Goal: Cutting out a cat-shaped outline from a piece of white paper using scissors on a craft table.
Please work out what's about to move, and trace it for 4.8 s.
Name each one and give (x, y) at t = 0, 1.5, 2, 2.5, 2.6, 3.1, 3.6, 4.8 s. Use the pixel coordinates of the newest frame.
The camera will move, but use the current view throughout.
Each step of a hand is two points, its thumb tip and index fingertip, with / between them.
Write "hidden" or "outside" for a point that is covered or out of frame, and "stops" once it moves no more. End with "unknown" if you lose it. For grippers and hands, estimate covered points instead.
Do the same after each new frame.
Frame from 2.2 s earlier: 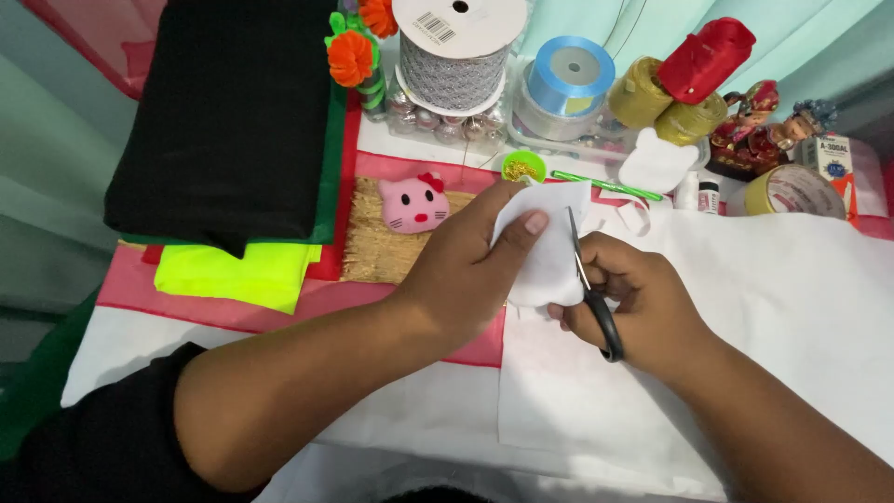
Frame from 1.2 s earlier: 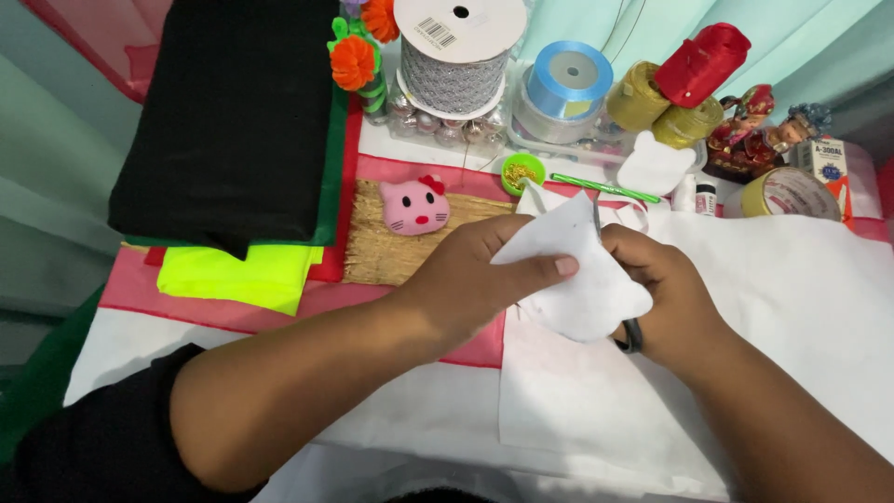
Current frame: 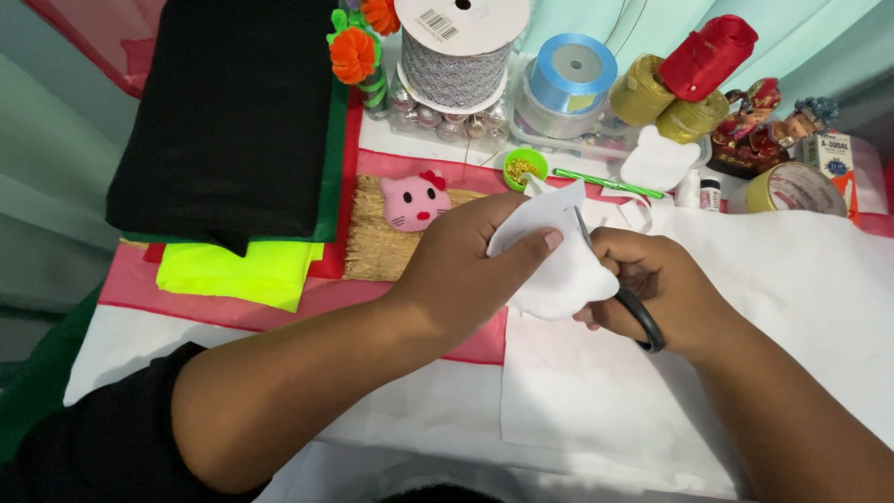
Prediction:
white paper cat cutout with pencil outline: (555, 257) (582, 259) (581, 256) (568, 249) (565, 248) (562, 245) (559, 240) (570, 252)
left hand: (546, 233)/(556, 233) (561, 244)/(554, 280) (557, 242)/(552, 278) (550, 232)/(539, 264) (551, 230)/(545, 260) (543, 228)/(550, 246) (541, 225)/(551, 235) (556, 237)/(544, 274)
right hand: (576, 310)/(576, 296) (577, 289)/(591, 273) (578, 285)/(589, 271) (585, 297)/(586, 277) (591, 300)/(586, 276) (591, 299)/(581, 275) (579, 294)/(586, 280) (570, 296)/(582, 276)

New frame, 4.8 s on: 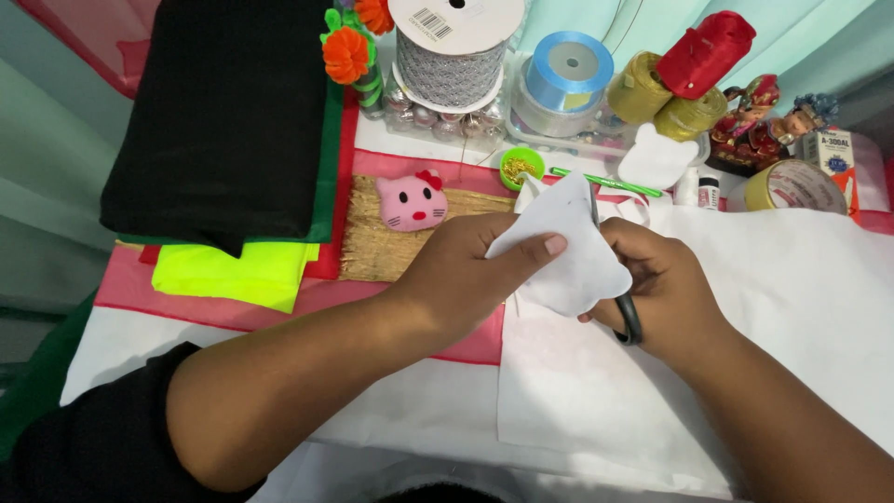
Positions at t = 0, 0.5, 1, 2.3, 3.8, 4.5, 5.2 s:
black-handled scissors: (617, 286) (616, 284) (612, 274) (603, 265) (584, 284) stops
white paper cat cutout with pencil outline: (564, 251) (565, 250) (554, 241) (522, 202) (521, 197) (520, 196) (519, 189)
left hand: (549, 237)/(538, 274) (547, 238)/(539, 271) (545, 224)/(551, 247) (523, 186)/(528, 193) (547, 231)/(524, 192) (548, 230)/(529, 195) (544, 227)/(527, 188)
right hand: (566, 296)/(577, 276) (565, 291)/(576, 271) (581, 290)/(574, 268) (570, 278)/(575, 266) (540, 311)/(553, 284) (540, 308)/(557, 285) (542, 304)/(561, 286)

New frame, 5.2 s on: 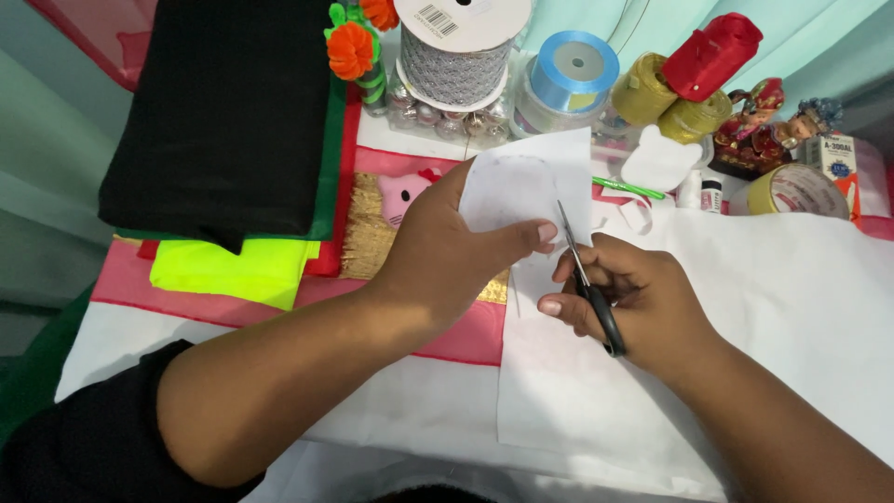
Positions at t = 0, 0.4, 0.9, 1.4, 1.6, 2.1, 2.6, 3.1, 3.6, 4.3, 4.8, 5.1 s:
black-handled scissors: (587, 282) (586, 280) (587, 281) (586, 287) (593, 289) (591, 285) (607, 284) (602, 279) (604, 276) stops
white paper cat cutout with pencil outline: (525, 191) (525, 190) (527, 191) (530, 195) (531, 193) (538, 204) (547, 217) (547, 219) (548, 217) stops
left hand: (551, 231)/(533, 190) (547, 229)/(529, 178) (543, 228)/(528, 173) (525, 228)/(538, 185) (522, 228)/(538, 183) (540, 209)/(548, 182) (550, 230)/(536, 265) (552, 236)/(550, 260) (551, 234)/(536, 265) (552, 235)/(546, 268) (548, 232)/(535, 261) (549, 229)/(533, 255)
right hand: (545, 307)/(565, 289) (547, 308)/(564, 288) (547, 312)/(566, 292) (547, 316)/(564, 296) (554, 321)/(565, 297) (552, 316)/(562, 290) (567, 308)/(587, 283) (562, 307)/(577, 280) (565, 303)/(597, 288) (563, 301)/(583, 281) (563, 300)/(610, 291) (565, 296)/(612, 288)

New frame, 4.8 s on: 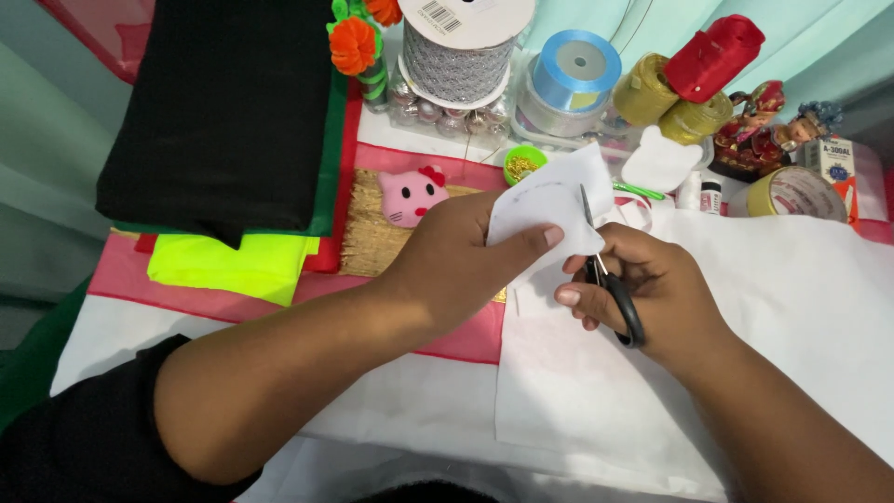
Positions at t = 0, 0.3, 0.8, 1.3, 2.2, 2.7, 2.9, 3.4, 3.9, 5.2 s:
white paper cat cutout with pencil outline: (546, 212) (546, 209) (544, 199) (543, 197) (557, 239) (551, 225) (545, 215) (542, 188) (531, 217) (531, 227)
left hand: (550, 229)/(536, 258) (550, 227)/(534, 252) (548, 218)/(540, 242) (541, 212)/(529, 233) (563, 254)/(538, 272) (557, 240)/(545, 252) (554, 232)/(544, 243) (541, 201)/(534, 216) (555, 220)/(547, 226) (550, 223)/(536, 236)
right hand: (562, 299)/(609, 290) (564, 294)/(612, 286) (562, 289)/(581, 280) (560, 287)/(580, 276) (565, 290)/(601, 286) (568, 284)/(604, 279) (566, 282)/(590, 268) (567, 274)/(588, 269) (556, 308)/(563, 282) (555, 304)/(572, 279)

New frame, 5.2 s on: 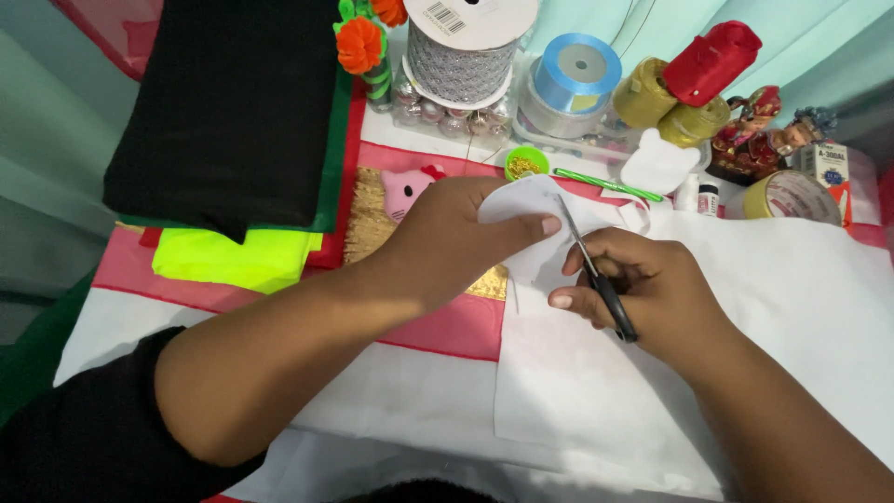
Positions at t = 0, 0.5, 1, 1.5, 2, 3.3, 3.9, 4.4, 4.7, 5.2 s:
black-handled scissors: (596, 275) (601, 278) (599, 285) (596, 280) (601, 278) (599, 287) (600, 302) stops
white paper cat cutout with pencil outline: (532, 226) (535, 236) (537, 259) (536, 257) (534, 257) (531, 281) (528, 304) (532, 312) stops
left hand: (551, 222)/(537, 236) (555, 231)/(542, 243) (541, 251)/(540, 262) (540, 247)/(539, 259) (559, 249)/(551, 267) (558, 279)/(554, 283) (552, 303)/(543, 309) (556, 315)/(563, 310) (554, 315)/(553, 317) (554, 315)/(561, 313)
right hand: (554, 303)/(571, 279) (562, 305)/(573, 281) (561, 313)/(565, 283) (558, 313)/(563, 283) (564, 318)/(578, 285) (569, 333)/(583, 288) (573, 351)/(576, 311) (568, 354)/(572, 318) stops

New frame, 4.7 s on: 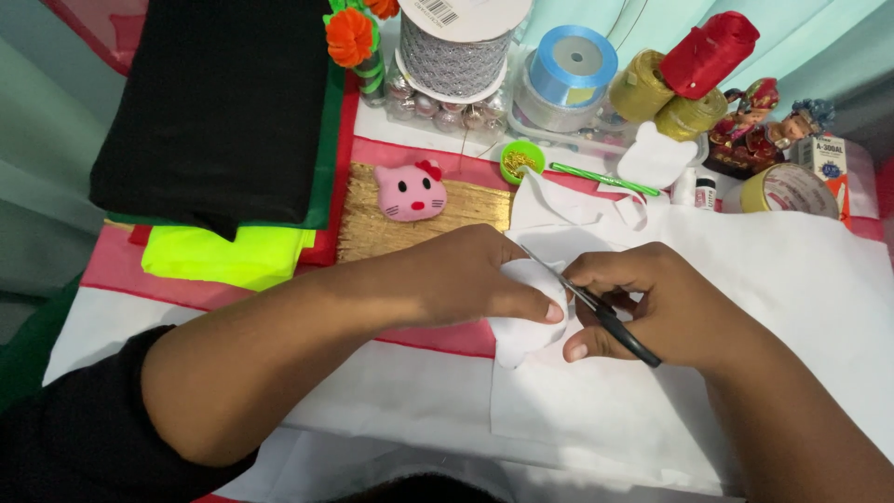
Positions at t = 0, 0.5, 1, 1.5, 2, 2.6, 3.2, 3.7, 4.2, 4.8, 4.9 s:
black-handled scissors: (595, 306) (595, 303) (596, 306) (615, 288) (628, 242) (624, 228) (679, 235) (679, 231) (671, 227) (685, 206) (683, 208)
white paper cat cutout with pencil outline: (528, 310) (527, 312) (520, 314) (518, 311) (539, 272) (560, 226) (579, 237) (569, 236) (556, 228) stops
left hand: (552, 313)/(550, 315) (551, 313)/(559, 310) (543, 324)/(536, 316) (546, 311)/(528, 312) (551, 231)/(546, 276) (556, 236)/(596, 197) (569, 263)/(563, 160) (548, 207)/(566, 224) (535, 196)/(559, 210) (546, 235)/(493, 235) (548, 237)/(559, 229)
right hand: (564, 353)/(567, 314) (562, 351)/(566, 313) (566, 355)/(569, 314) (579, 325)/(579, 286) (576, 260)/(596, 227) (608, 207)/(588, 211) (606, 252)/(659, 219) (608, 235)/(655, 211) (600, 240)/(643, 214) (622, 222)/(660, 196) (615, 223)/(652, 197)

